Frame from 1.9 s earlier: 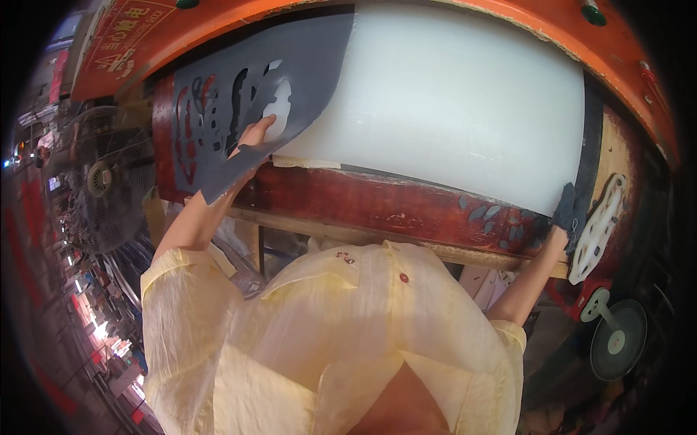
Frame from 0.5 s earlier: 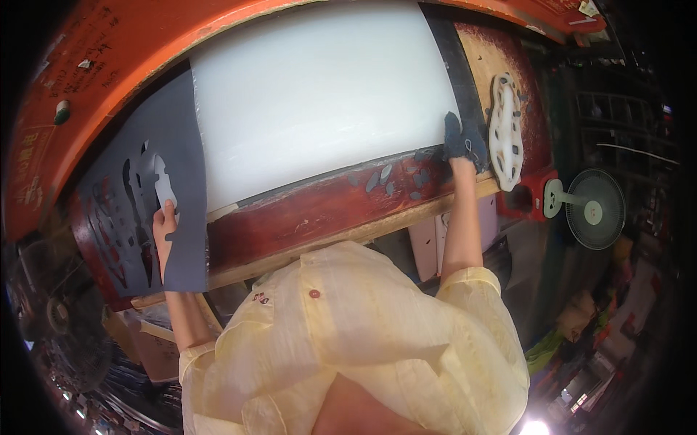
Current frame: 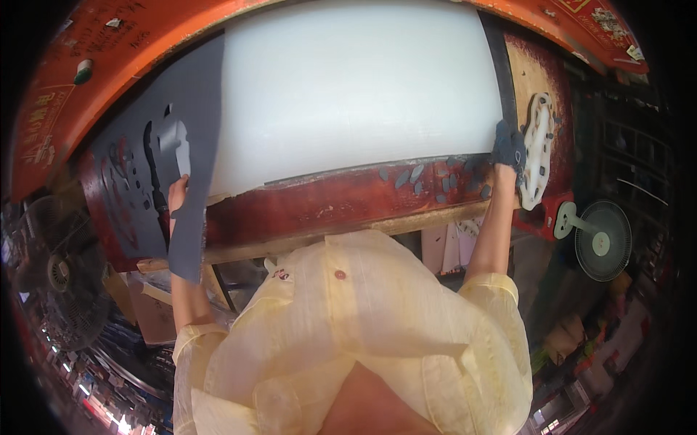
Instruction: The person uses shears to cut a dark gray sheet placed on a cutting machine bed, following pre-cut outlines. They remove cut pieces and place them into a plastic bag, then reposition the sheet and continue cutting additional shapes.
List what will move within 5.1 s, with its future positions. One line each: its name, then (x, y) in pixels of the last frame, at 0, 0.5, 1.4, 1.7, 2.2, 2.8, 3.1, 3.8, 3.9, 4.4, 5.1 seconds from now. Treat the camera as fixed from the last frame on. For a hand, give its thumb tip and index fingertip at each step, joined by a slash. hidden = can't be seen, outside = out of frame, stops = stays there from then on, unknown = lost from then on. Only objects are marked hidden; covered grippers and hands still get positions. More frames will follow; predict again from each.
dark gray sheet with cutouts: (161, 139) (168, 144) (158, 141) (175, 145) (168, 141) (177, 159) (168, 170) (179, 155) (175, 150) (180, 156) (169, 150)
large white cutting board: (343, 87) (342, 87) (328, 87) (335, 84) (337, 80) (345, 77) (339, 70) (334, 92) (340, 90) (340, 82) (326, 85)
left hand: (191, 181)/(184, 173) (192, 171)/(199, 174) (192, 185)/(198, 178) (196, 183)/(201, 183) (196, 166)/(206, 174) (224, 196)/(201, 176) (222, 191)/(204, 173) (210, 183)/(213, 172) (210, 182)/(210, 174) (218, 172)/(205, 176) (192, 175)/(194, 172)
right hand: (508, 122)/(499, 126) (491, 119)/(500, 122) (492, 111)/(511, 102) (493, 117)/(509, 110) (493, 117)/(508, 108) (504, 111)/(512, 110) (512, 106)/(518, 113) (502, 128)/(503, 129) (513, 122)/(517, 125) (500, 111)/(509, 116) (484, 129)/(494, 136)

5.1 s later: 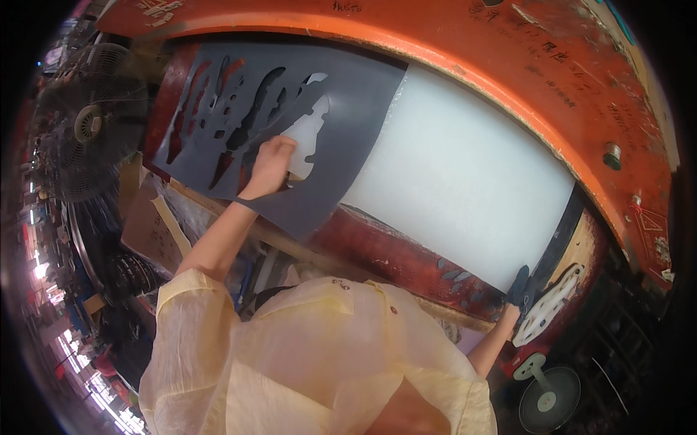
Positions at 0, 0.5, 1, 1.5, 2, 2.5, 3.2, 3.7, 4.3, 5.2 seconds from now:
dark gray sheet with cutouts: (285, 111) (278, 105) (279, 100) (270, 108) (262, 127) (267, 129) (266, 133) (269, 131) (268, 130) (263, 136)
large white cutting board: (446, 163) (447, 170) (431, 165) (427, 168) (409, 168) (411, 169) (410, 171) (413, 170) (414, 172) (407, 174)
left hand: (291, 149)/(292, 147) (285, 124)/(287, 139) (285, 118)/(300, 128) (287, 122)/(303, 132) (297, 174)/(276, 149) (315, 170)/(290, 145) (316, 173)/(291, 146) (322, 175)/(297, 147) (318, 170)/(284, 142) (313, 179)/(280, 152)
right hand: (524, 268)/(526, 276) (518, 267)/(527, 274) (539, 292)/(535, 285) (520, 276)/(508, 255) (526, 267)/(521, 251) (530, 270)/(526, 254) (526, 274)/(524, 258) (526, 273)/(525, 258) (525, 275)/(524, 261) (533, 281)/(534, 267)

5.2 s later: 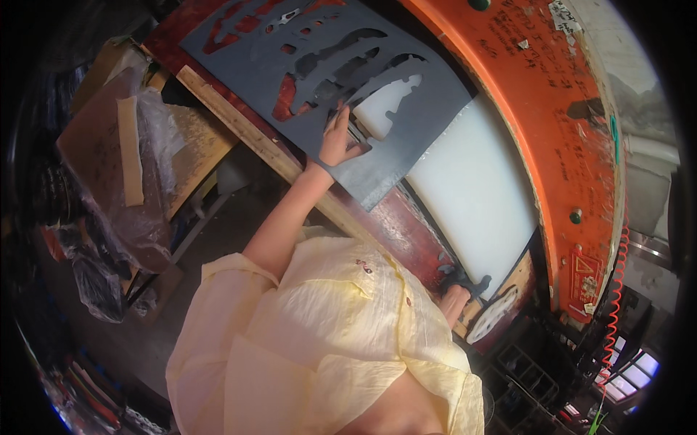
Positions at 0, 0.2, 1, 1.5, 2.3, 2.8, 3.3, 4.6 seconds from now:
dark gray sheet with cutouts: (340, 82) (340, 81) (356, 74) (375, 120) (358, 109) (406, 175) (408, 195) (425, 212)
left hand: (363, 146)/(351, 105) (335, 190)/(329, 167) (361, 107)/(350, 92) (379, 179)/(388, 170) (236, 44)/(223, 33) (263, 101)/(280, 82) (306, 118)/(315, 115) (364, 88)/(361, 70)
right hand: (491, 289)/(489, 280) (506, 293)/(505, 284) (429, 198)/(408, 195) (477, 262)/(470, 257) (466, 148)/(457, 145) (520, 289)/(517, 279) (481, 294)/(479, 290) (477, 281)/(467, 285)

